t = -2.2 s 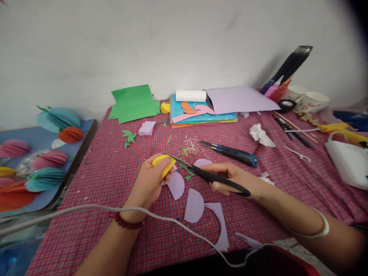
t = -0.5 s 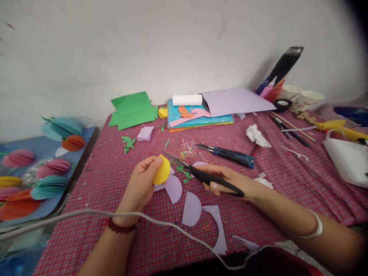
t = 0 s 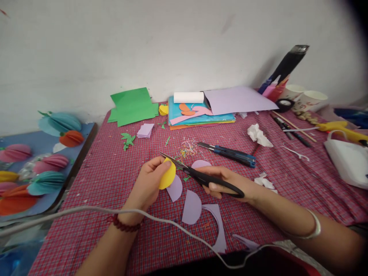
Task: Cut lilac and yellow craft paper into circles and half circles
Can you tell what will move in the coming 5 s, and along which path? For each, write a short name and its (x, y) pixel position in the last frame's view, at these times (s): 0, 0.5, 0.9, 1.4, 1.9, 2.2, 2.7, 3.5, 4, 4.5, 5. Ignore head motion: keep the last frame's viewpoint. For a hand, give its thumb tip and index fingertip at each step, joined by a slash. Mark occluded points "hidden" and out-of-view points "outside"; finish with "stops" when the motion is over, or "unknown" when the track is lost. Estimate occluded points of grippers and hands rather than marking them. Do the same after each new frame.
black-handled scissors: (200, 176) (199, 177) (199, 176) (211, 141) (216, 144) stops
yellow paper circle: (167, 174) (167, 174) (167, 174) (174, 165) (178, 165) (177, 167) (178, 168) (182, 172) (185, 164) (186, 173) (183, 168)
left hand: (174, 162)/(170, 169) (174, 162)/(169, 170) (172, 161)/(170, 168) (171, 164)/(169, 166) (180, 169)/(177, 164) (172, 162)/(177, 164) (172, 162)/(178, 166) (185, 173)/(182, 167) (186, 173)/(182, 164) (182, 171)/(175, 167) (185, 171)/(182, 165)
right hand: (209, 189)/(195, 184) (205, 190)/(191, 180) (203, 187)/(190, 173) (218, 146)/(213, 140) (187, 164)/(185, 167) (185, 172)/(184, 168) (189, 169)/(184, 171) (187, 167)/(188, 173) (192, 163)/(190, 164) (188, 174)/(187, 171) (197, 150)/(190, 161)

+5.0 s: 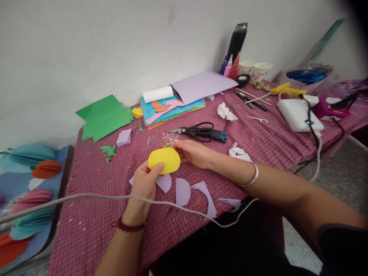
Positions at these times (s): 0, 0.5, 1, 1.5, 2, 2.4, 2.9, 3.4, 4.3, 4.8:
black-handled scissors: (192, 131) (192, 131) (192, 131) (192, 131) (192, 131) (192, 131) (194, 132) (188, 128) (179, 165) (177, 167)
yellow paper circle: (164, 160) (162, 157) (160, 162) (165, 161) (168, 163) (164, 164) (159, 165) (151, 168) (146, 169) (148, 171)
left hand: (166, 163)/(163, 159) (142, 153)/(155, 158) (166, 162)/(162, 158) (161, 163)/(160, 159) (170, 165)/(165, 165) (166, 164)/(163, 162) (161, 164)/(157, 159) (153, 163)/(153, 162) (148, 160)/(148, 163) (150, 159)/(150, 163)
right hand: (171, 141)/(169, 153) (168, 159)/(171, 158) (167, 165)/(167, 162) (169, 165)/(167, 160) (168, 165)/(174, 166) (166, 166)/(174, 168) (213, 135)/(210, 133) (198, 128)/(189, 124) (180, 179)/(167, 167) (178, 179)/(170, 174)

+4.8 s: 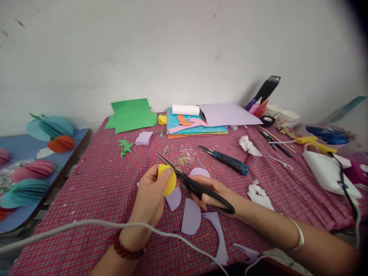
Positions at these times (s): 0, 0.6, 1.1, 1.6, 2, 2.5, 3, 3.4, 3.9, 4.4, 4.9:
black-handled scissors: (193, 185) (193, 185) (193, 186) (195, 185) (195, 184) (200, 184) (200, 184) (202, 184) (202, 185) (201, 185) (214, 147)
yellow paper circle: (167, 179) (166, 179) (166, 178) (166, 179) (167, 180) (168, 181) (168, 180) (167, 183) (165, 185) (165, 185) (169, 171)
left hand: (174, 168)/(171, 171) (172, 168)/(170, 170) (172, 168)/(169, 171) (174, 169)/(170, 171) (174, 169)/(171, 172) (173, 169)/(172, 174) (172, 169)/(172, 173) (172, 171)/(170, 175) (173, 174)/(169, 178) (173, 173)/(169, 178) (170, 168)/(172, 169)
right hand: (203, 200)/(187, 191) (199, 201)/(183, 184) (198, 200)/(185, 188) (199, 200)/(184, 186) (201, 200)/(184, 185) (207, 199)/(190, 184) (207, 198)/(190, 186) (207, 198)/(190, 186) (208, 199)/(193, 187) (208, 201)/(193, 188) (221, 155)/(215, 144)

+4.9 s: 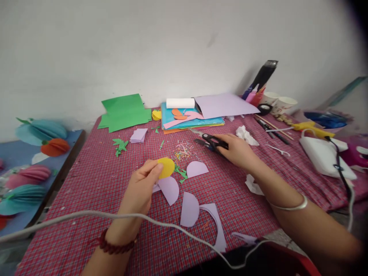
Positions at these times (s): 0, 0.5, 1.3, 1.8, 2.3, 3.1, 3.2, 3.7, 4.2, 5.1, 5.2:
yellow paper circle: (164, 167) (175, 170) (180, 169) (178, 172) (185, 169) (200, 144) (200, 145) (199, 154) (187, 168) (186, 163) (185, 166)
lilac paper half circle: (190, 209) (190, 209) (190, 209) (190, 209) (190, 209) (189, 210) (188, 212) (177, 182) (171, 182) (177, 171) (176, 174)
left hand: (165, 164)/(167, 165) (178, 171)/(174, 169) (179, 173)/(176, 167) (174, 168)/(173, 170) (184, 180)/(180, 174) (188, 211)/(199, 190) (187, 208)/(198, 191) (180, 180)/(178, 176) (181, 178)/(186, 173) (175, 170)/(175, 166) (175, 170)/(174, 164)
right hand: (218, 147)/(211, 136) (198, 157)/(192, 161) (187, 166)/(189, 165) (201, 145)/(203, 157) (193, 167)/(194, 167) (203, 148)/(202, 142) (203, 148)/(204, 144) (202, 155)/(202, 150) (191, 173)/(189, 170) (192, 166)/(195, 169) (190, 167)/(194, 171)

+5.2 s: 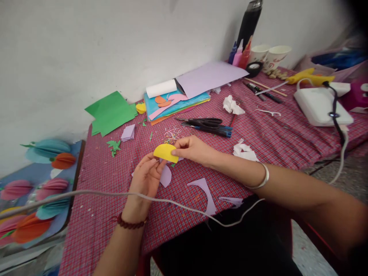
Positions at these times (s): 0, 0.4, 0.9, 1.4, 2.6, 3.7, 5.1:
yellow paper circle: (166, 153) (164, 149) (164, 152) (164, 153) (164, 152) (161, 154) (146, 155)
left hand: (156, 159)/(156, 153) (165, 156)/(164, 155) (166, 155)/(161, 160) (164, 155)/(161, 160) (164, 159)/(159, 159) (163, 158)/(158, 158) (157, 157)/(151, 155)
right hand: (170, 152)/(177, 155) (168, 150)/(175, 154) (168, 153)/(176, 156) (169, 154)/(176, 157) (168, 158)/(168, 149) (164, 157)/(170, 168) (178, 144)/(179, 146)

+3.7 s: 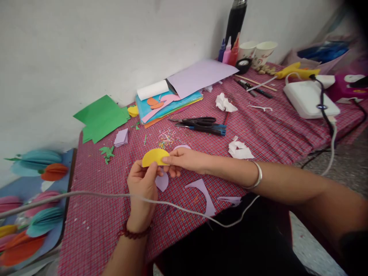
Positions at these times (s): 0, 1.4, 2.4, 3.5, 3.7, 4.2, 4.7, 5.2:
black-handled scissors: (194, 121) (194, 121) (160, 158) (157, 163) (157, 162) (158, 161) stops
yellow paper circle: (156, 158) (139, 161) (104, 144) (112, 149) (113, 149) stops
left hand: (158, 162)/(152, 163) (151, 162)/(146, 160) (116, 144)/(106, 142) (122, 146)/(113, 146) (124, 146)/(114, 146) stops
right hand: (159, 161)/(166, 172) (173, 147)/(174, 149) (171, 175)/(152, 145) (163, 175)/(152, 154) (163, 175)/(152, 154) stops

